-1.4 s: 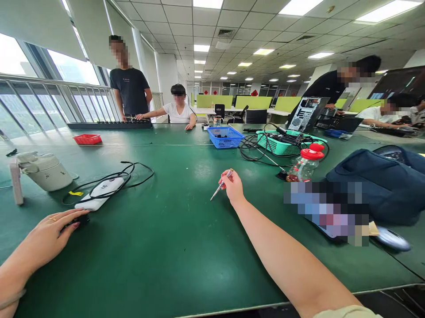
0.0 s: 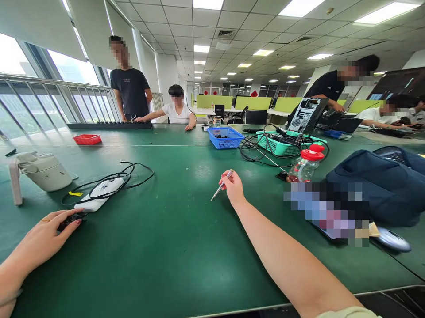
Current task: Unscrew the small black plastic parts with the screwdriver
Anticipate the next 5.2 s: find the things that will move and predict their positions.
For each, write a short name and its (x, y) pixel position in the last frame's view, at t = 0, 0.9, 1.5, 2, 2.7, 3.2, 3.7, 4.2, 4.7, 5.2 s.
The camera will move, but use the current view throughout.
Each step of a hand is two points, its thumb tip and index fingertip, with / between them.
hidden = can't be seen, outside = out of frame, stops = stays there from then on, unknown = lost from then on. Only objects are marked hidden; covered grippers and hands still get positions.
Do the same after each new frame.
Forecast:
small silver screwdriver: (221, 185) (221, 186) (221, 186) (221, 186) (216, 186) (218, 187) (217, 183) (213, 177) (206, 192) (205, 190)
small black plastic part: (73, 219) (72, 222) (73, 222) (106, 215) (195, 199) (192, 199) (192, 198) stops
left hand: (79, 219)/(79, 211) (67, 217)/(70, 209) (79, 222)/(79, 212) (111, 219)/(112, 208) (195, 202)/(199, 195) (192, 201)/(195, 190) (191, 201)/(194, 192) stops
right hand: (221, 175)/(223, 176) (220, 176)/(223, 176) (221, 176)/(222, 176) (221, 175)/(223, 176) (212, 179)/(218, 183) (216, 174)/(221, 186) (219, 170)/(221, 184) (215, 173)/(214, 178) (202, 187)/(205, 194) (202, 188)/(203, 194)

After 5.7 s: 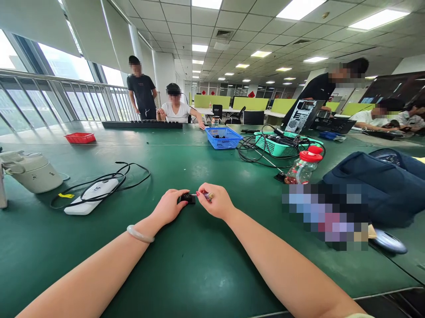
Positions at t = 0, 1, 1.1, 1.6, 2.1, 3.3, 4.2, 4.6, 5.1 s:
right hand: (199, 193)/(200, 198) (196, 197)/(201, 202) (196, 197)/(201, 202) (197, 196)/(201, 201) (200, 190)/(203, 197) (205, 191)/(205, 191) (197, 192)/(200, 196) (197, 189)/(200, 191) (201, 188)/(200, 174)

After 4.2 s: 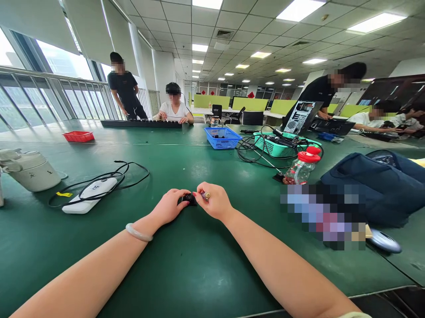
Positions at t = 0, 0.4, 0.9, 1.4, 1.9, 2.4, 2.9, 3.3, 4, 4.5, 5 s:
small silver screwdriver: (203, 194) (202, 189) (202, 187) (202, 185) (199, 189) stops
right hand: (196, 191)/(199, 196) (196, 189)/(199, 191) (200, 187)/(200, 173) (205, 185)/(203, 175) (201, 188)/(196, 182) (200, 191)/(194, 183) (200, 192)/(194, 185) (200, 190)/(194, 183) (201, 191)/(196, 187) (199, 193)/(195, 191) (198, 193)/(196, 191)

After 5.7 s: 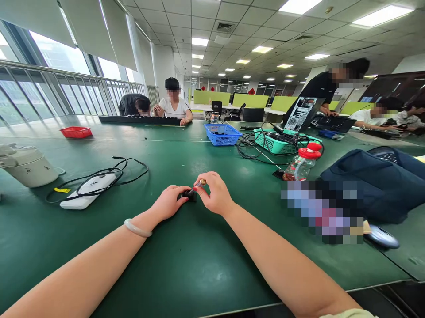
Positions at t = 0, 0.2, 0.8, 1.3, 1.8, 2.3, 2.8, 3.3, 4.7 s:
small silver screwdriver: (199, 185) (198, 185) (198, 187) (199, 187) (198, 190) (178, 212) (177, 211) (179, 208) (182, 204)
small black plastic part: (189, 194) (189, 195) (189, 197) (189, 195) (189, 196) (180, 195) stops
right hand: (198, 187)/(197, 186) (196, 187)/(197, 185) (202, 185)/(199, 182) (200, 187)/(197, 186) (198, 191)/(194, 189) (181, 211)/(176, 214) (180, 211)/(176, 211) (182, 208)/(178, 209) (183, 204)/(180, 203)

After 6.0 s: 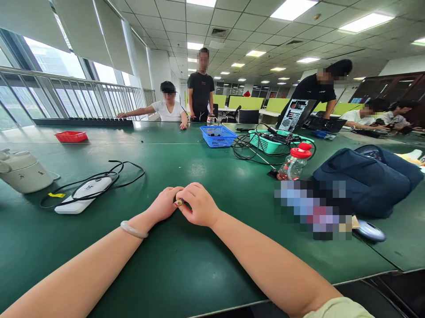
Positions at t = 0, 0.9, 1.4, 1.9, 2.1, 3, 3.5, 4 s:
small silver screwdriver: (179, 201) (196, 184) (196, 185) (196, 185) (189, 192) (169, 225) stops
small black plastic part: (176, 198) (186, 196) (185, 196) (185, 195) (180, 196) (181, 194) stops
right hand: (180, 203)/(176, 202) (195, 183)/(196, 184) (195, 184)/(195, 185) (195, 185)/(194, 186) (187, 195)/(186, 196) (170, 220)/(168, 223) stops

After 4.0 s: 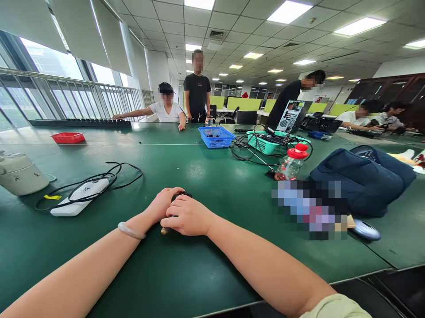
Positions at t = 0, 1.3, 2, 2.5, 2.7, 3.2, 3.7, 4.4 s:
small silver screwdriver: (165, 228) (169, 224) (168, 228) (166, 229) (167, 228) (166, 227) (168, 224) (176, 209)
right hand: (167, 223)/(165, 225) (169, 220)/(168, 221) (167, 224)/(168, 225) (167, 224)/(167, 226) (167, 224)/(167, 226) (167, 223)/(166, 224) (167, 220)/(166, 221) (177, 207)/(171, 209)

